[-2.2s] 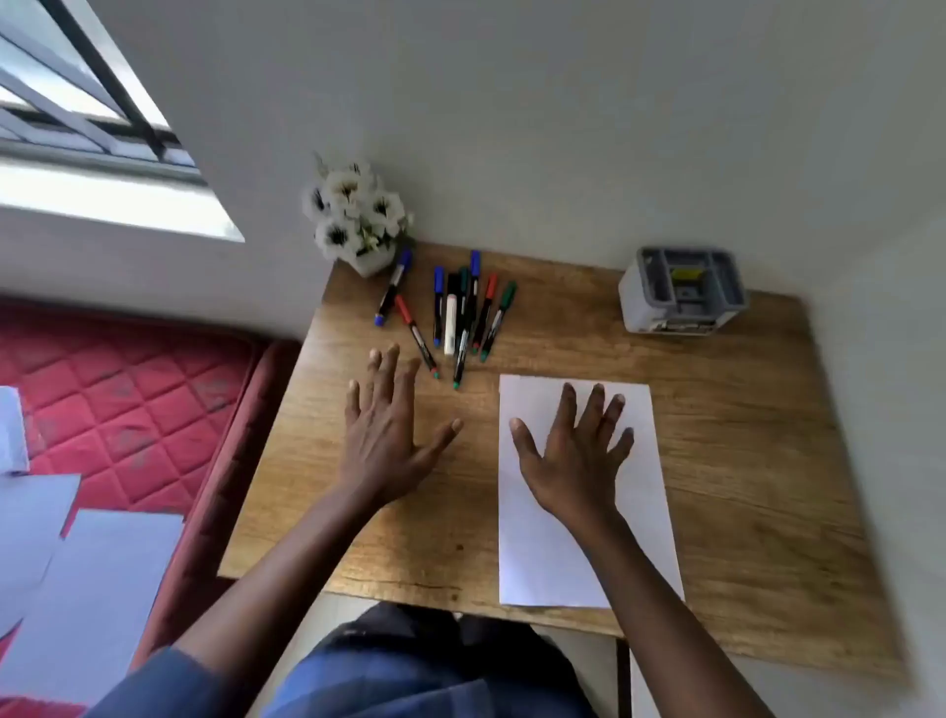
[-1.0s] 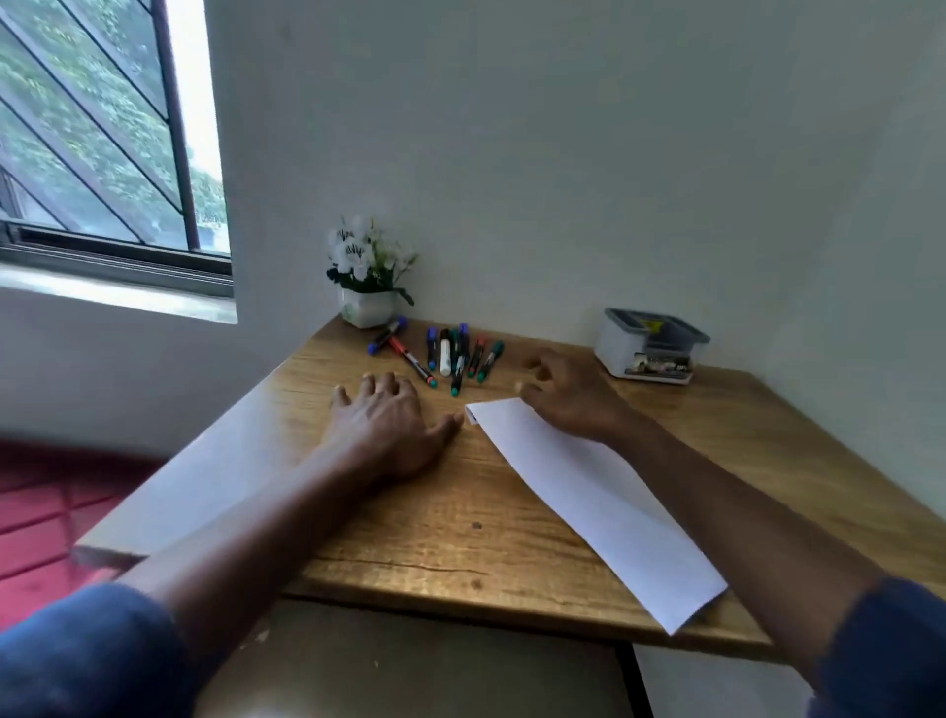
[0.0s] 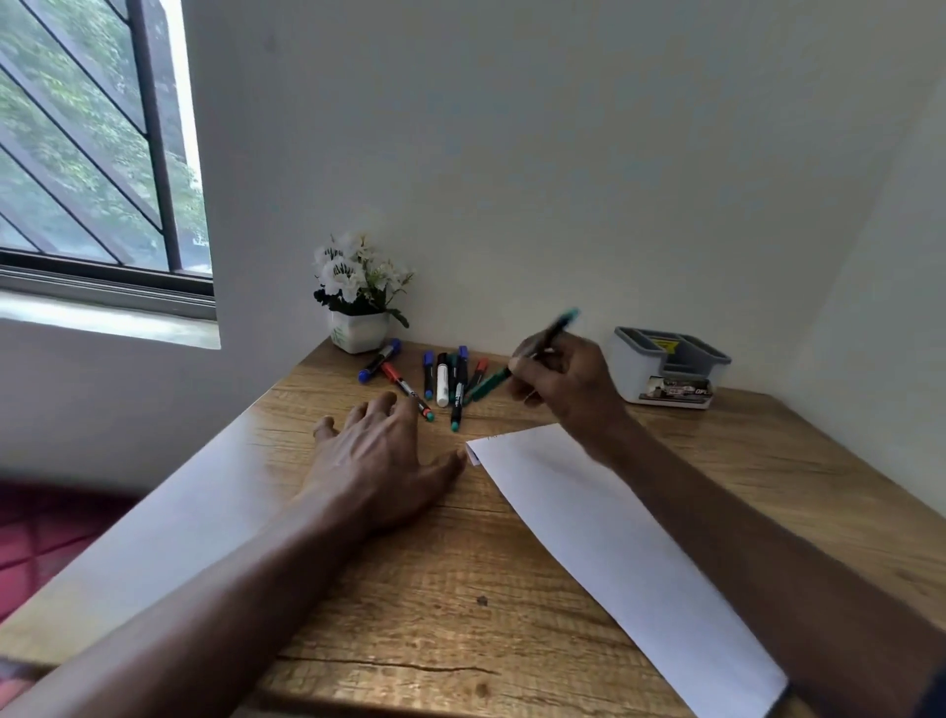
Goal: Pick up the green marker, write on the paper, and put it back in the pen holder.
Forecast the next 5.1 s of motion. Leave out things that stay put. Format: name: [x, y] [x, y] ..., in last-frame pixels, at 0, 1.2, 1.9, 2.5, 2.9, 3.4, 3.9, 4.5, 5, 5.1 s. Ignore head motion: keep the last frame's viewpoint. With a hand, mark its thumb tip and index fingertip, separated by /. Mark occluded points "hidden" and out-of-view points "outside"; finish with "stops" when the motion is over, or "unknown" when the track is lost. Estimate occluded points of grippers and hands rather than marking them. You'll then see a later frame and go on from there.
green marker: [525, 355] [535, 392] [552, 398] [531, 441] [518, 439] [538, 435] [552, 436] [536, 415] stops
green marker cap: [486, 386] [416, 404] [414, 420] [412, 433] stops
left hand: [467, 446]/[419, 389] [444, 407]/[439, 386] [441, 415]/[390, 396] [459, 444]/[366, 396] [460, 453]/[366, 396] [459, 451]/[371, 393] [459, 451]/[381, 393] [458, 451]/[382, 399] stops
right hand: [513, 363]/[516, 362] [546, 352]/[523, 383] [554, 343]/[540, 399] [501, 449]/[497, 432] [480, 463]/[477, 430] [508, 419]/[477, 429] [495, 427]/[482, 444] [478, 450]/[492, 456] stops

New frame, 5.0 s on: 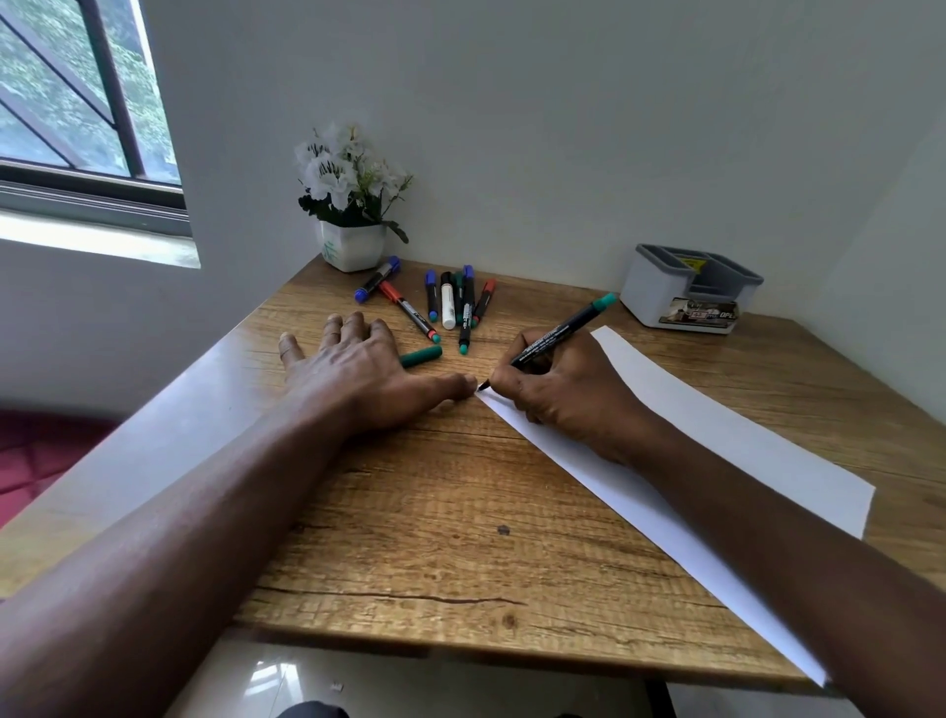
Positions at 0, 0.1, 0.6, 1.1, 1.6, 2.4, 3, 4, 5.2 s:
green marker: [551, 340] [555, 340] [558, 339] [556, 339] [560, 334] [562, 336] [573, 332] [590, 333] [563, 338]
green marker cap: [421, 355] [421, 355] [421, 355] [421, 355] [421, 355] [421, 355] [421, 355] [472, 330] [500, 354]
left hand: [468, 376]/[384, 323] [468, 377]/[384, 322] [468, 377]/[384, 322] [468, 378]/[384, 319] [467, 379]/[384, 321] [467, 378]/[386, 321] [470, 374]/[385, 320] [460, 335]/[472, 325] [483, 351]/[486, 361]
right hand: [487, 373]/[499, 379] [492, 374]/[504, 379] [494, 369]/[507, 378] [493, 368]/[508, 377] [498, 365]/[516, 377] [499, 358]/[513, 374] [509, 351]/[517, 366] [555, 325]/[528, 325] [510, 335]/[514, 357]

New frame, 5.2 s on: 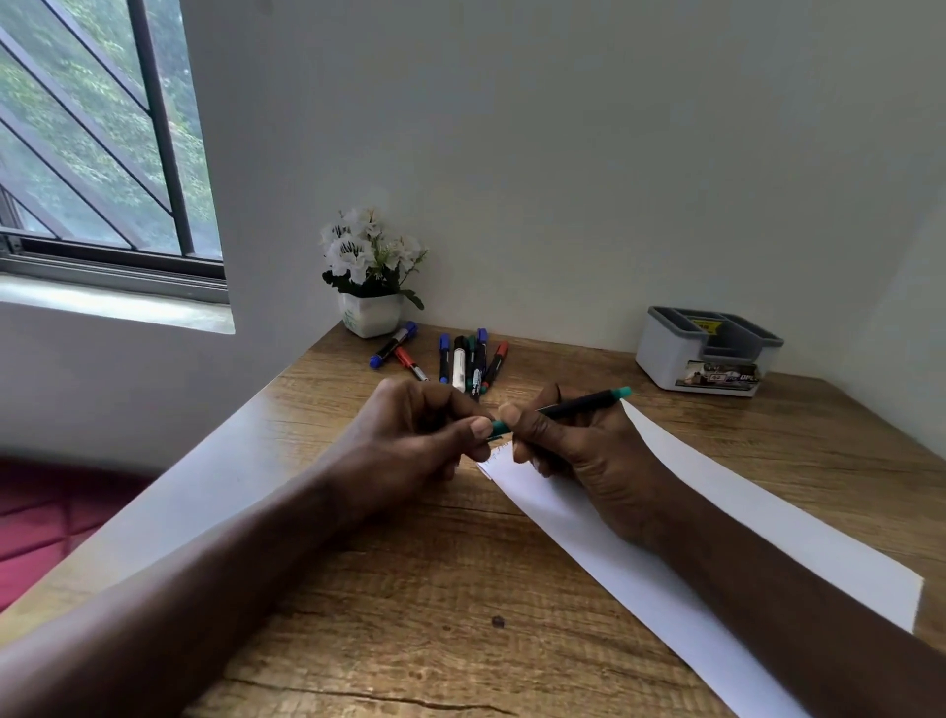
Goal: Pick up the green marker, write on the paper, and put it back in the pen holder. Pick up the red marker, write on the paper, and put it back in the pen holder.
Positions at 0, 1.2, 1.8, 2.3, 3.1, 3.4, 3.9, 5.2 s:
green marker: [565, 410] [648, 319] [690, 265] [671, 298] stops
green marker cap: [500, 428] [672, 275] [704, 231] [673, 285] stops
red marker: [489, 369] [489, 369] [489, 369] [489, 369] [489, 369] [492, 370] [567, 323] [541, 387]
red marker cap: [495, 352] [495, 352] [495, 352] [495, 352] [495, 352] [502, 351] [517, 349] [492, 407]
left hand: [483, 425]/[487, 434] [479, 436]/[409, 379] [479, 432]/[412, 377] [479, 432]/[415, 378] [477, 438]/[416, 385] [476, 435]/[415, 385] [475, 415]/[431, 361] [479, 411]/[508, 384]
right hand: [509, 410]/[514, 431] [647, 309]/[690, 260] [689, 265]/[713, 211] [655, 304]/[679, 269] [509, 351]/[489, 340] [519, 364]/[502, 361] [559, 325]/[559, 330] [515, 378]/[496, 392]

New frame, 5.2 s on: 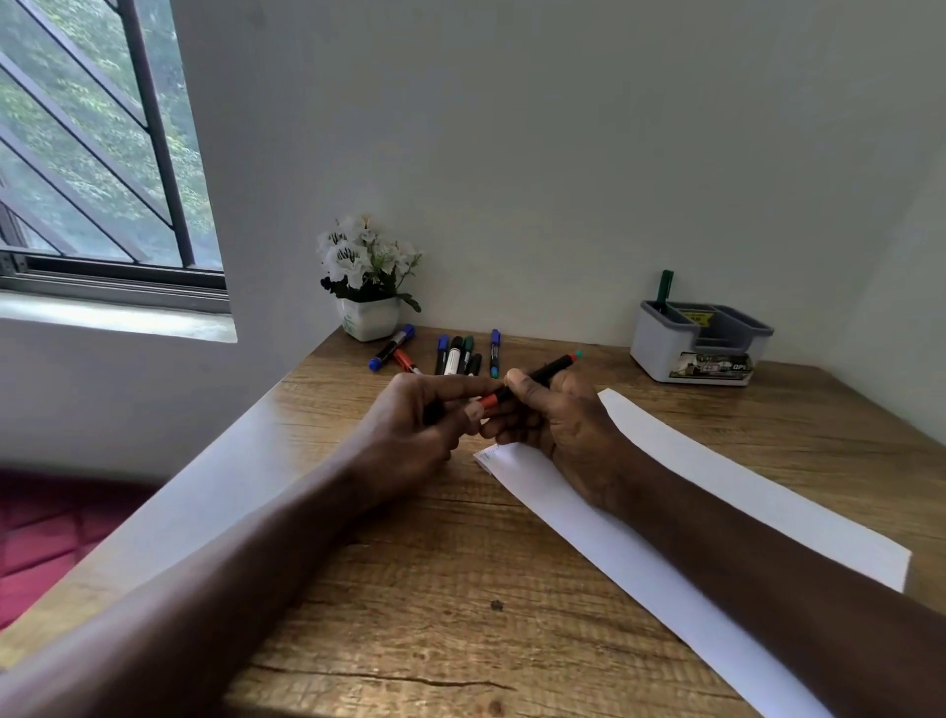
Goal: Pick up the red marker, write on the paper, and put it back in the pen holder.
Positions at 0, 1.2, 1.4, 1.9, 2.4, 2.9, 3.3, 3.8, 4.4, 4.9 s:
red marker: [532, 380] [573, 363] [569, 365] [578, 402] [560, 389] [557, 395] [561, 392] [572, 389] stops
red marker cap: [488, 403] [457, 428] stops
left hand: [475, 407]/[503, 380] [486, 413]/[421, 388] [489, 435]/[397, 387] [489, 444]/[398, 387] [479, 438]/[400, 387] [480, 440]/[402, 392] stops
right hand: [510, 374]/[492, 388] [568, 343]/[540, 376] [560, 346]/[536, 379] [515, 415]/[514, 425] [507, 428]/[521, 432] [502, 429]/[514, 434] [506, 429]/[523, 435] [512, 419]/[526, 429] stops

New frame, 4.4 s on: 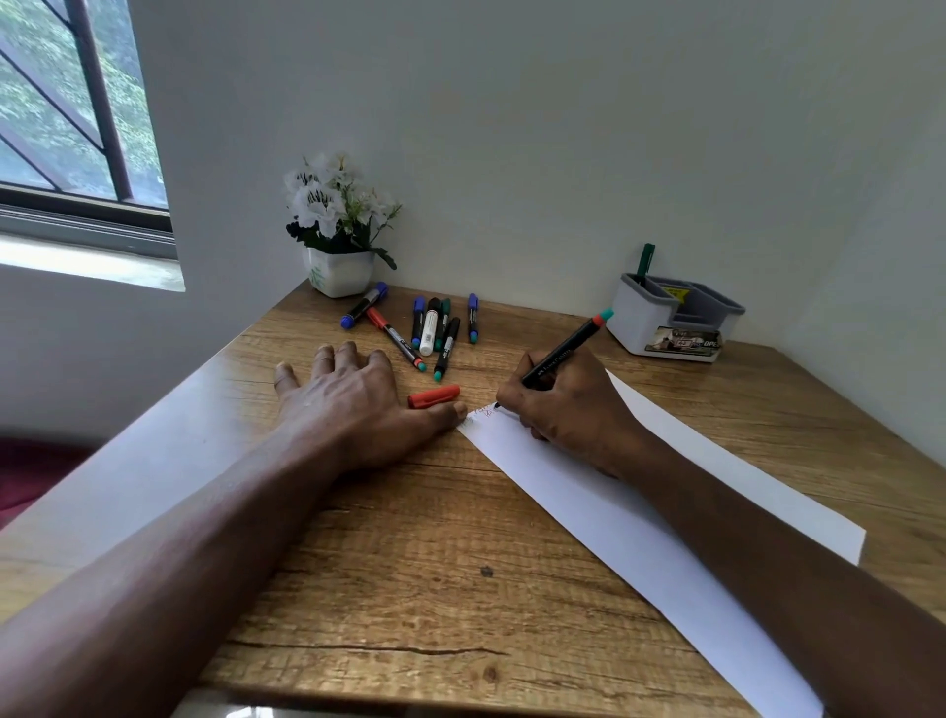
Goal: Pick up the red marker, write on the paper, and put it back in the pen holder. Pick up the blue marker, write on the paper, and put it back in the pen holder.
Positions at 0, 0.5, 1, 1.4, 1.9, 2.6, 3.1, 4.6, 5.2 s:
red marker: [557, 357] [565, 355] [559, 356] [587, 352] [579, 355] [562, 357] [560, 357] [637, 264] [661, 246]
red marker cap: [435, 395] [435, 395] [435, 395] [449, 392] [454, 354] [493, 369] [494, 374] [649, 213] [675, 224]
left hand: [463, 405]/[380, 356] [463, 407]/[382, 357] [465, 401]/[382, 358] [467, 383]/[431, 344] [442, 359]/[446, 355] [476, 375]/[487, 360] [474, 378]/[489, 365] [465, 397]/[394, 351] [464, 391]/[395, 342]
right hand: [495, 387]/[510, 398] [499, 381]/[515, 393] [498, 385]/[515, 396] [520, 367]/[513, 370] [535, 342]/[512, 345] [510, 351]/[514, 365] [504, 349]/[512, 368] [622, 263]/[651, 236] [648, 255]/[656, 257]

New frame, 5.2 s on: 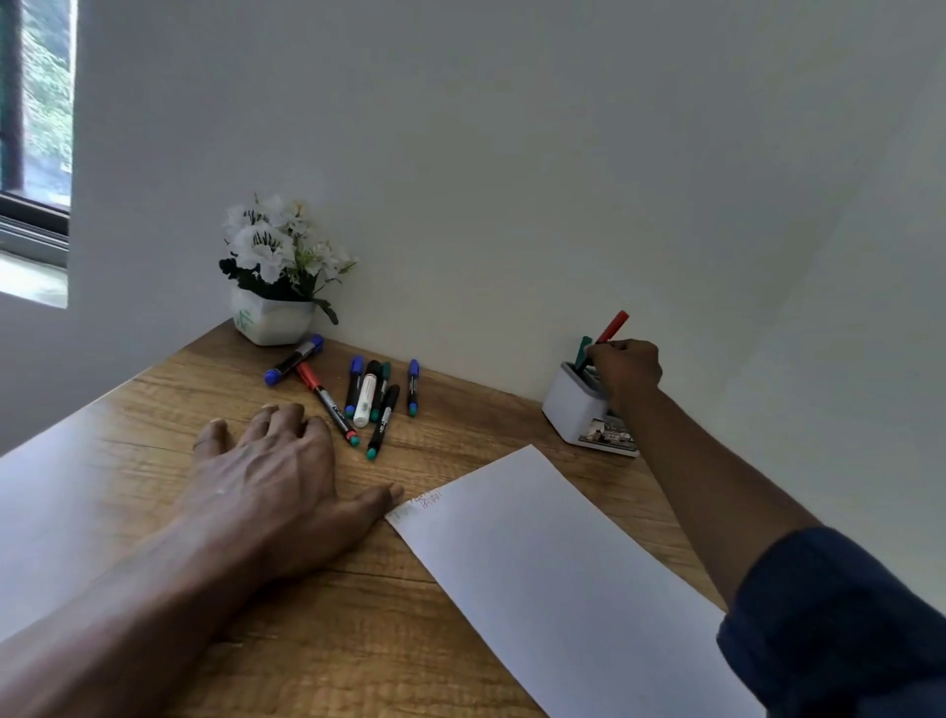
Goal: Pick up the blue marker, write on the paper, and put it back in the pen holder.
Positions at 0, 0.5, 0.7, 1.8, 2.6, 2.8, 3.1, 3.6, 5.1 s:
red marker: [600, 343] [576, 348] stops
red marker cap: [613, 326] [580, 337] stops
blue marker: [412, 388] [412, 388] [412, 388] [467, 363] [422, 471] [422, 472] [423, 464] [491, 400] [533, 460]
blue marker cap: [414, 369] [414, 369] [414, 369] [442, 328] [379, 448] [376, 450] [378, 447] [383, 418] [373, 474]
left hand: [403, 481]/[328, 410] [405, 482]/[330, 410] [405, 483]/[330, 410] [401, 481]/[332, 421] [381, 462]/[401, 421] [375, 462]/[403, 435] [380, 450]/[402, 431] [373, 429]/[381, 406] [408, 493]/[318, 434]
right hand: [588, 350]/[594, 352] [578, 355]/[579, 366] [579, 332]/[565, 331] [454, 355]/[454, 352] [405, 464]/[380, 445] [401, 467]/[377, 446] [406, 458]/[385, 425] [493, 399]/[481, 363] [482, 438]/[453, 459]

